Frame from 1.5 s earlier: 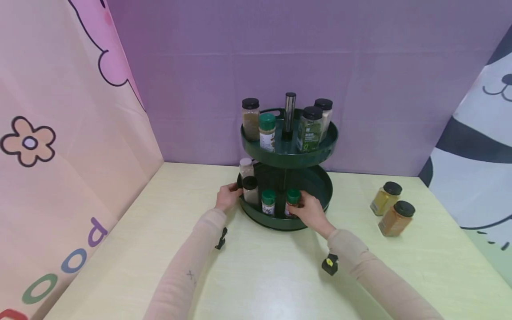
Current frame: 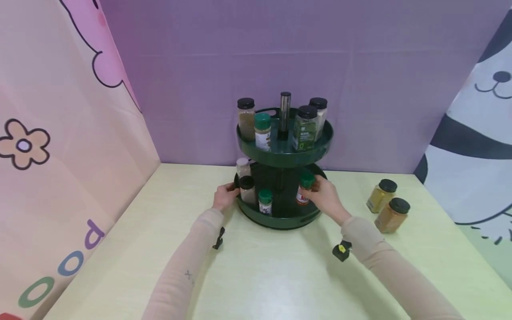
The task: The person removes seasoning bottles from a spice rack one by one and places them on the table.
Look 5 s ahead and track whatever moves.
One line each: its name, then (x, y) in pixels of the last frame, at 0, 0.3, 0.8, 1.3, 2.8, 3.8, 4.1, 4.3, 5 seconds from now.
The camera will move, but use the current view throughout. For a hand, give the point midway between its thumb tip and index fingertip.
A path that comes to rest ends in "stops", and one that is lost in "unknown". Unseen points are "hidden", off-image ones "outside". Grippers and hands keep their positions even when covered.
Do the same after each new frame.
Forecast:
green-capped red spice bottle: (305, 189) (312, 186) (329, 181) (341, 182) (359, 198) (362, 201) stops
right hand: (304, 186) (311, 182) (329, 177) (341, 178) (360, 193) (363, 196) (364, 196) unknown

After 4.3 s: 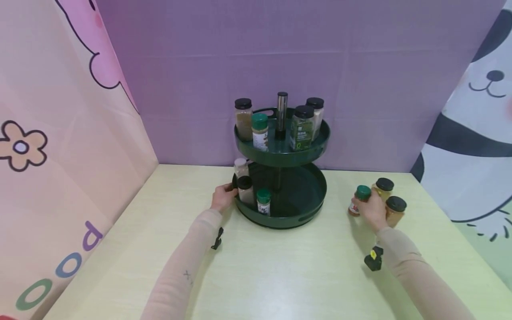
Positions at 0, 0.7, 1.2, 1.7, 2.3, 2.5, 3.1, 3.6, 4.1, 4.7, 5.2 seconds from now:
left hand: (237, 186) (237, 185) (237, 186) (236, 186) (227, 183) (227, 184) (231, 188) (231, 177) (231, 163) (242, 168) (243, 170)

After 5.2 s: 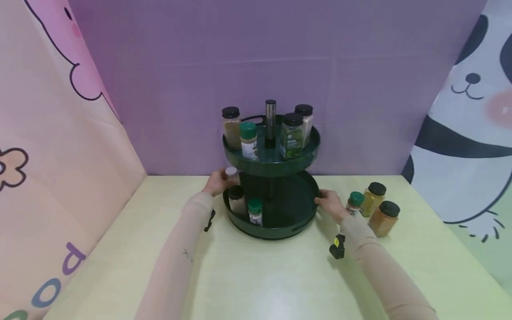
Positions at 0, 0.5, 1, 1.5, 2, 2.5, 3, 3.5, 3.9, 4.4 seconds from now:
white-capped spice bottle: (233, 180) (232, 180) (233, 179) (233, 176) (231, 173) (225, 170) (219, 169) (212, 171) (208, 173) (200, 175)
left hand: (234, 179) (234, 180) (235, 179) (235, 176) (233, 167) (227, 165) (222, 164) (214, 166) (211, 167) (203, 169)

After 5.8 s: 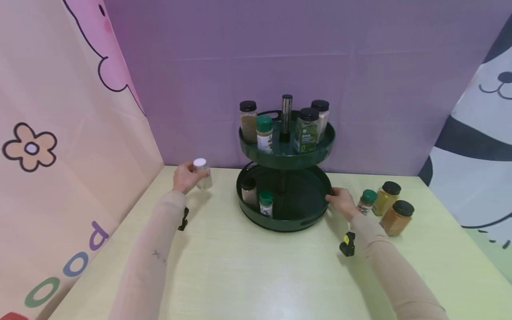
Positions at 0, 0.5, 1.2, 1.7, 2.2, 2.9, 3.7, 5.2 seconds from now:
white-capped spice bottle: (202, 174) (198, 177) (195, 181) (194, 184) stops
left hand: (204, 169) (199, 171) (197, 175) (195, 178) (195, 179) unknown

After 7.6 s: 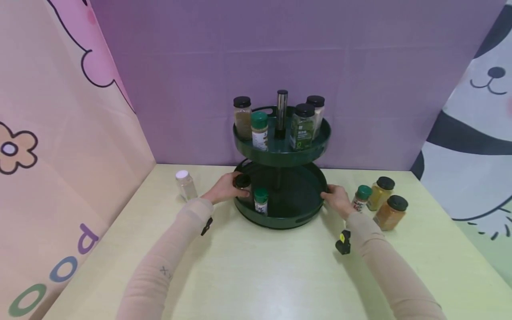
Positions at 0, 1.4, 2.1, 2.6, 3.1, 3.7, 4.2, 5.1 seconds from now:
black-capped pepper jar: (243, 188) (241, 182) (239, 179) (234, 177) (226, 177) (217, 180) (211, 183) (205, 189)
left hand: (248, 186) (247, 175) (244, 174) (238, 171) (230, 170) (222, 174) (216, 176) (209, 183)

